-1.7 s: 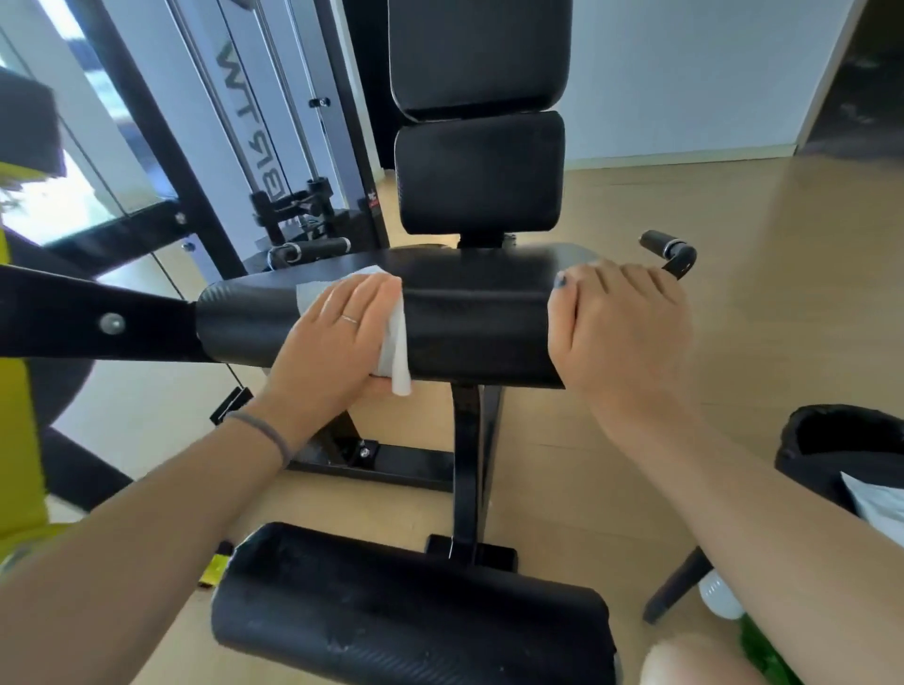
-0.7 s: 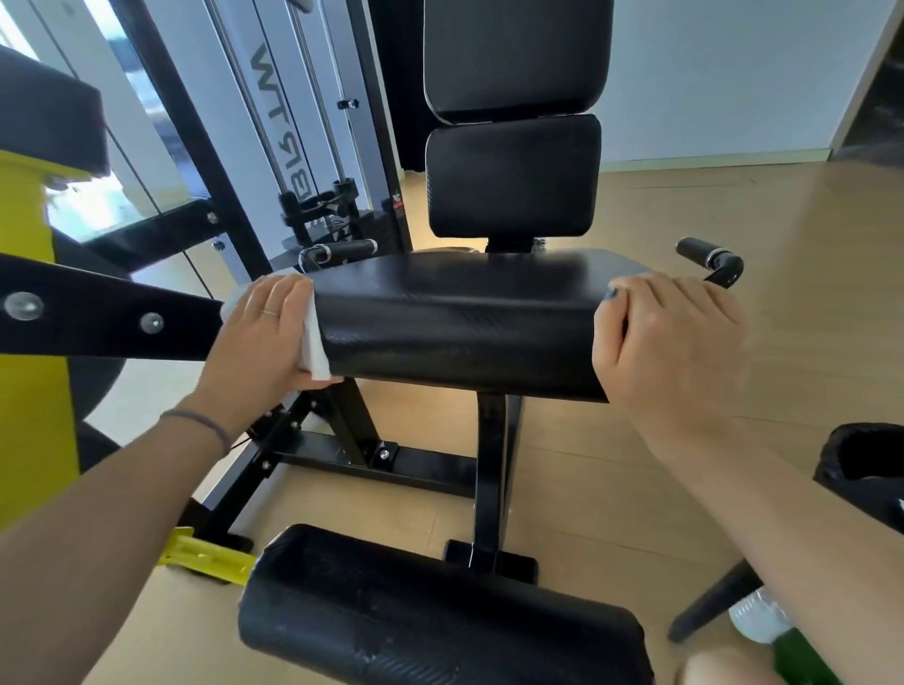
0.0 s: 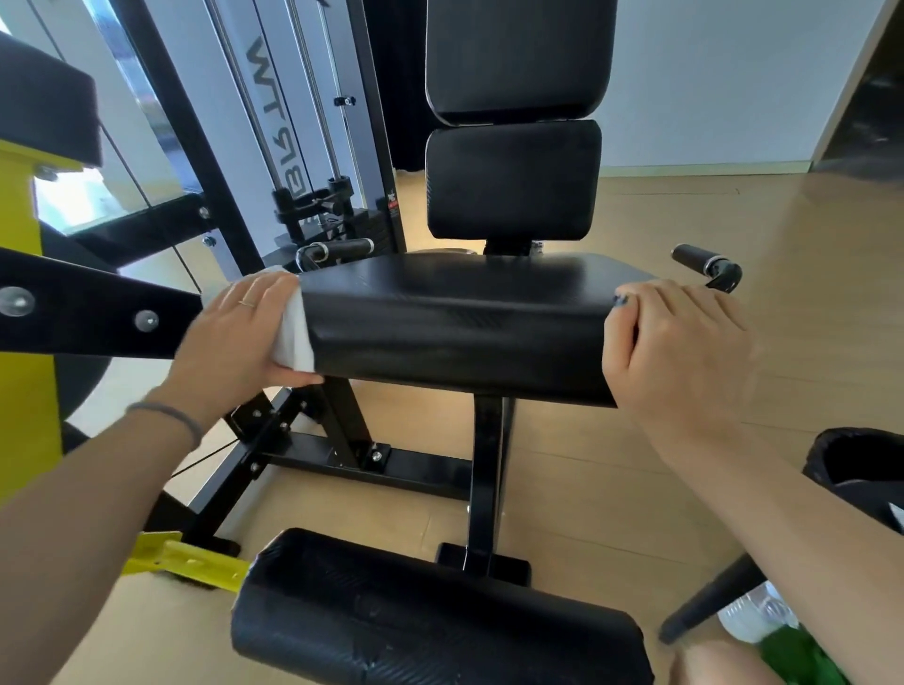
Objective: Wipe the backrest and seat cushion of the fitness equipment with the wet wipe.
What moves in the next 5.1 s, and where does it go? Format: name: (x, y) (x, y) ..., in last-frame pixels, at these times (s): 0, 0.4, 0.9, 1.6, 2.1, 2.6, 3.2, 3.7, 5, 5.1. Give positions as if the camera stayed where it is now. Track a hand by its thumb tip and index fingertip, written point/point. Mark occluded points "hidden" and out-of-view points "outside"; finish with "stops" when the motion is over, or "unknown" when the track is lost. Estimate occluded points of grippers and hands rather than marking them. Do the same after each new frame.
white wet wipe: (274, 319) (379, 325) (317, 324) (443, 393) (514, 401) (592, 466) (528, 657) (389, 603) (339, 582) (480, 614)
black padded leg roller: (441, 621) (441, 621) (441, 621) (441, 621) (441, 621) (441, 621) (431, 636) (443, 639) stops
left hand: (320, 386)/(297, 286) (446, 394)/(406, 289) (344, 333)/(301, 296) (467, 350)/(481, 341) (553, 396)/(541, 367) (584, 444)/(589, 435) outside/(565, 632) (446, 632)/(417, 574) (386, 599)/(372, 594) (543, 661)/(516, 609)
right hand: (647, 289)/(639, 302) (653, 288)/(640, 305) (656, 290)/(640, 302) (653, 293)/(639, 300) (654, 279)/(646, 316) (706, 402)/(697, 343) (600, 592)/(584, 577) (599, 594)/(578, 613) (602, 593)/(592, 637) (610, 585)/(585, 622)

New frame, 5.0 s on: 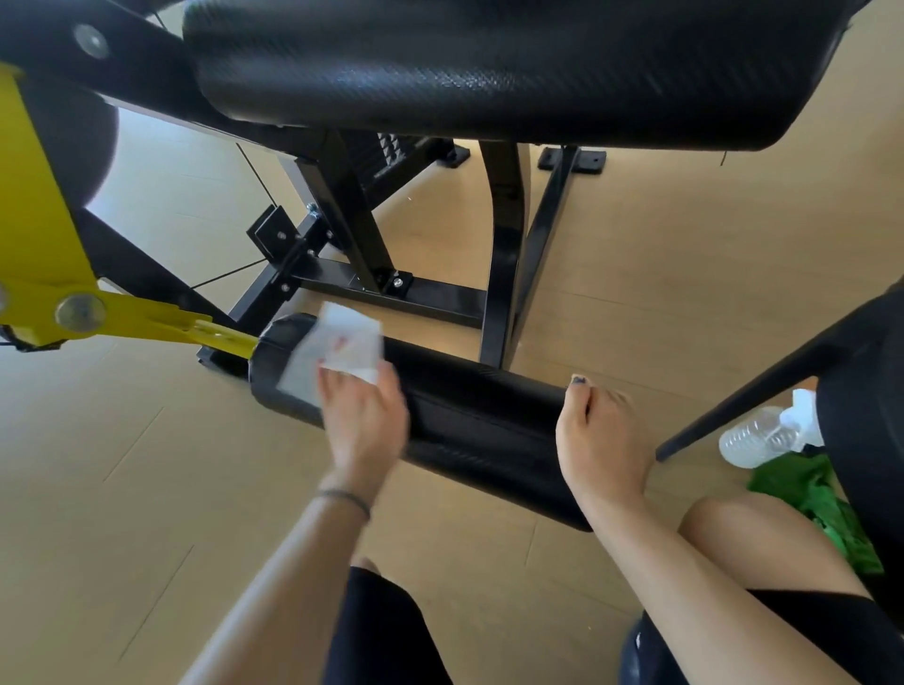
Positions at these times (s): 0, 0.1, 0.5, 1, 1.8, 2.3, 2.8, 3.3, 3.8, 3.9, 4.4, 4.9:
white wet wipe: (333, 353) (464, 389) (409, 371) (511, 401) (292, 354) (328, 347) (489, 428) (343, 350) (420, 365) (315, 347) (449, 387) (496, 403)
left hand: (376, 370)/(368, 371) (518, 429)/(501, 390) (419, 408)/(422, 357) (547, 446)/(549, 396) (310, 377)/(298, 346) (347, 378)/(345, 334) (540, 483)/(533, 430) (382, 363)/(361, 369) (430, 390)/(437, 351) (339, 359)/(327, 339) (448, 425)/(471, 369) (513, 449)/(534, 394)
right hand: (590, 382)/(573, 419) (600, 375)/(568, 406) (621, 373)/(616, 372) (559, 507)/(592, 450) (594, 422)/(626, 394) (596, 422)/(622, 390) (607, 421)/(619, 389) (614, 413)/(620, 385) (603, 425)/(624, 391) (589, 435)/(619, 401) (616, 389)/(632, 376) (575, 474)/(604, 426)

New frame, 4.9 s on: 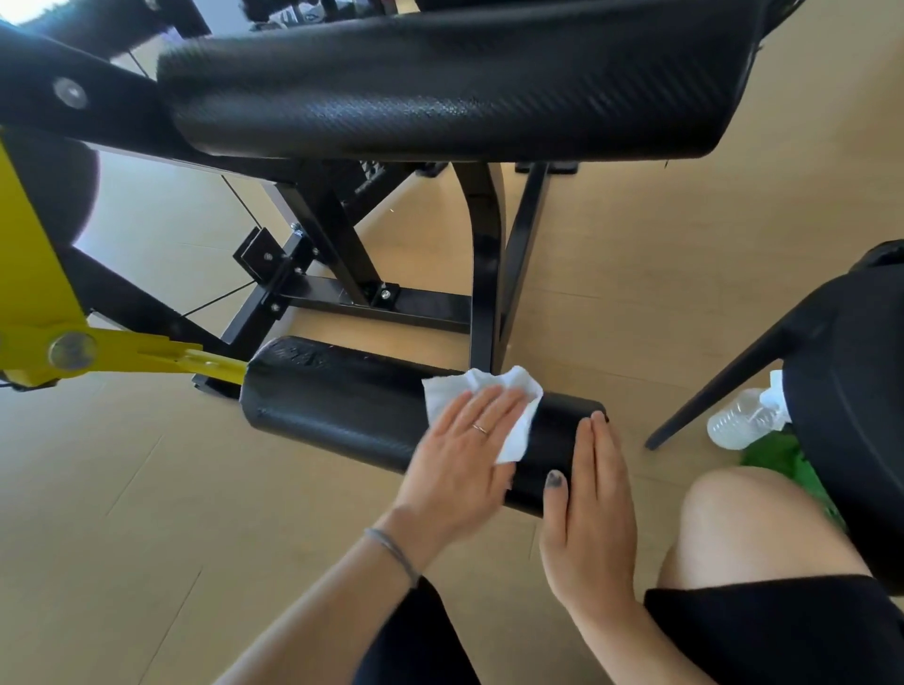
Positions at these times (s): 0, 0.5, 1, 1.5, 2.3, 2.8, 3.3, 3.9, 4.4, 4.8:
white wet wipe: (484, 407) (475, 403) (529, 416) (328, 367) (284, 358) (347, 367) (503, 433) (446, 404) (485, 418) (363, 367)
left hand: (503, 450)/(520, 396) (513, 443)/(505, 399) (560, 451)/(569, 402) (339, 390)/(337, 351) (300, 373)/(291, 371) (357, 392)/(357, 355) (495, 478)/(534, 415) (443, 439)/(473, 380) (522, 460)/(534, 410) (404, 372)/(384, 355)
right hand: (563, 469)/(588, 421) (599, 409)/(591, 387) (603, 386)/(587, 382) (587, 410)/(598, 386) (572, 435)/(586, 405) (588, 401)/(583, 400) (592, 414)/(598, 383) (564, 439)/(585, 399) (563, 454)/(585, 408) (550, 495)/(566, 445)

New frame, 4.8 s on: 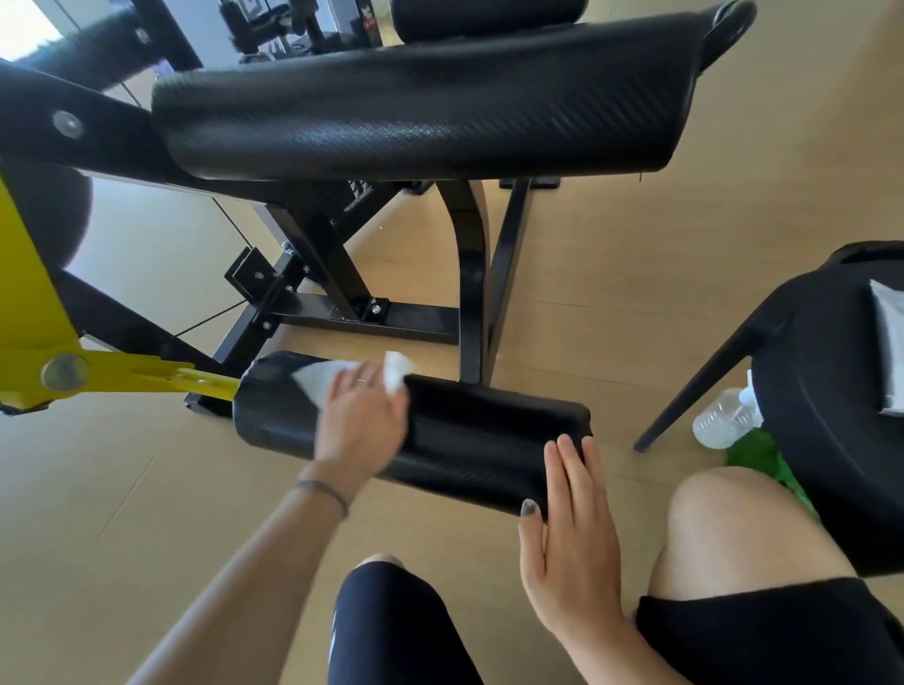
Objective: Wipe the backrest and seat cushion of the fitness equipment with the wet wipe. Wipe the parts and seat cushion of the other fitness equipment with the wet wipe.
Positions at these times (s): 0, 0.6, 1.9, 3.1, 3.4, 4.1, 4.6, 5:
white wet wipe: (353, 379) (277, 372) (362, 376) hidden hidden hidden hidden hidden
left hand: (392, 381)/(373, 366) (295, 405)/(281, 367) (388, 397)/(381, 374) unknown
right hand: (536, 494)/(550, 446) (545, 462)/(564, 419) (561, 407)/(582, 384) unknown

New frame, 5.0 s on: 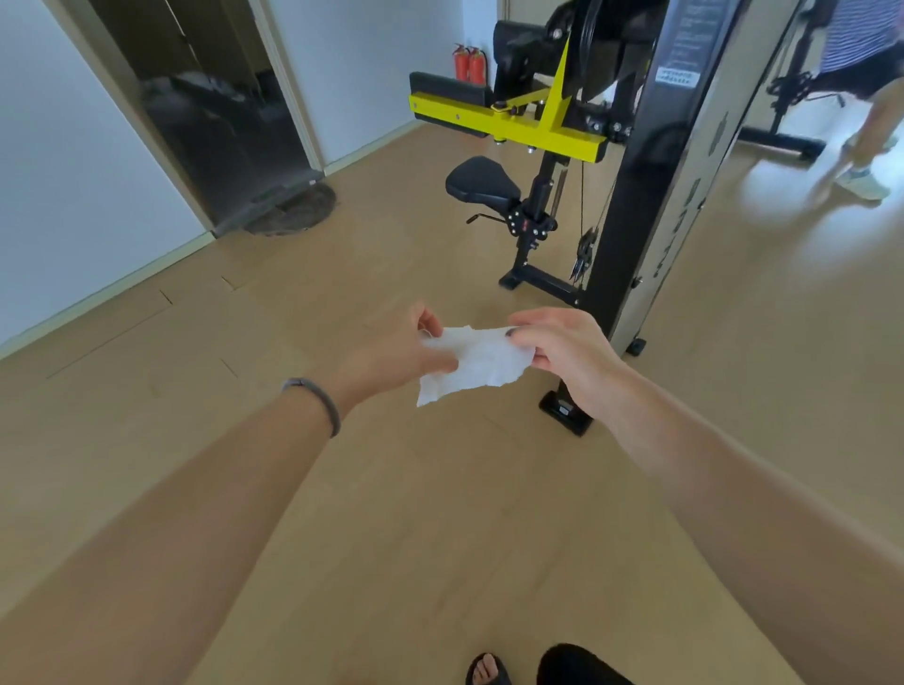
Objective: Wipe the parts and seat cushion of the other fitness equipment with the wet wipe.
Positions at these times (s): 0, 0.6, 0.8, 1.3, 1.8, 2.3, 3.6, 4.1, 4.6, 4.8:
white wet wipe: (475, 362) (471, 183) (465, 151) (453, 101) (469, 81) (471, 92) (470, 97) (456, 92) (463, 97) (468, 96)
left hand: (454, 360)/(440, 332) (458, 170)/(446, 169) (454, 130)/(441, 137) (442, 84)/(444, 83) (455, 68)/(459, 65) (477, 91)/(490, 86) (465, 96)/(479, 94) (454, 89)/(465, 90) (457, 100)/(473, 91) (466, 99)/(480, 90)
right hand: (515, 341)/(504, 333) (483, 178)/(478, 181) (474, 146)/(486, 147) (467, 94)/(467, 97) (485, 77)/(487, 69) (496, 90)/(501, 92) (508, 90)/(501, 93) stops

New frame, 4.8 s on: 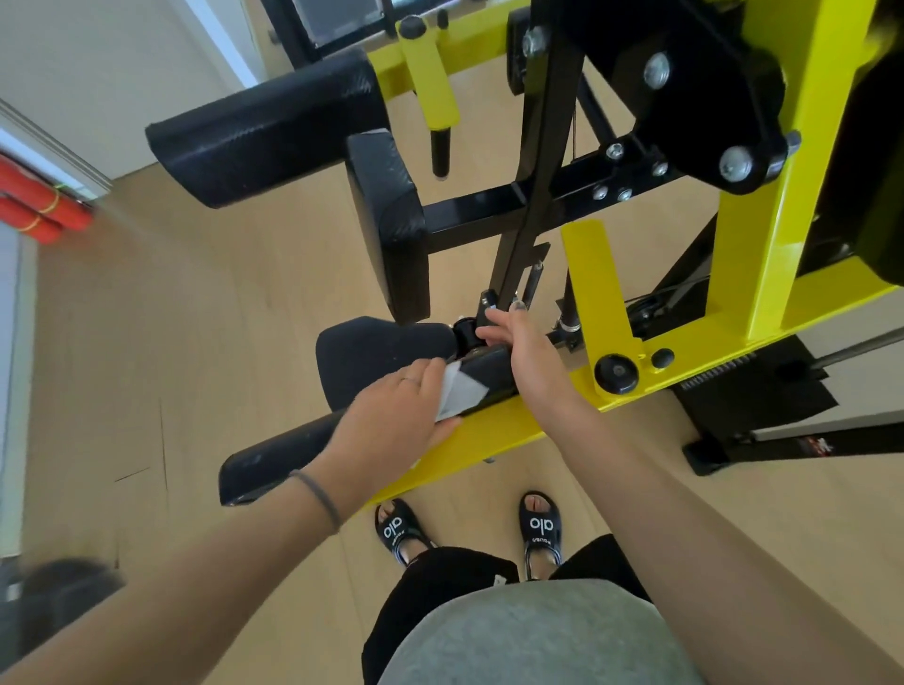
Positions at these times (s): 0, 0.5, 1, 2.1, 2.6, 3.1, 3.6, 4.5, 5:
white wet wipe: (452, 393) (371, 422) (291, 455) (270, 449) (348, 405) (369, 419) (472, 366) (523, 354) (514, 361)
left hand: (467, 409)/(447, 352) (396, 443)/(364, 400) (314, 475)/(288, 437) (267, 447)/(297, 443) (330, 429)/(341, 399) (382, 376)/(382, 390) (460, 365)/(487, 345) (526, 345)/(527, 380) (502, 375)/(531, 374)
right hand: (514, 306)/(482, 310) (494, 315)/(467, 331) (420, 357)/(429, 363) (432, 348)/(442, 373) (427, 348)/(438, 367) (518, 331)/(498, 345) (537, 340)/(516, 331) (548, 347)/(575, 324) (503, 374)/(546, 361)

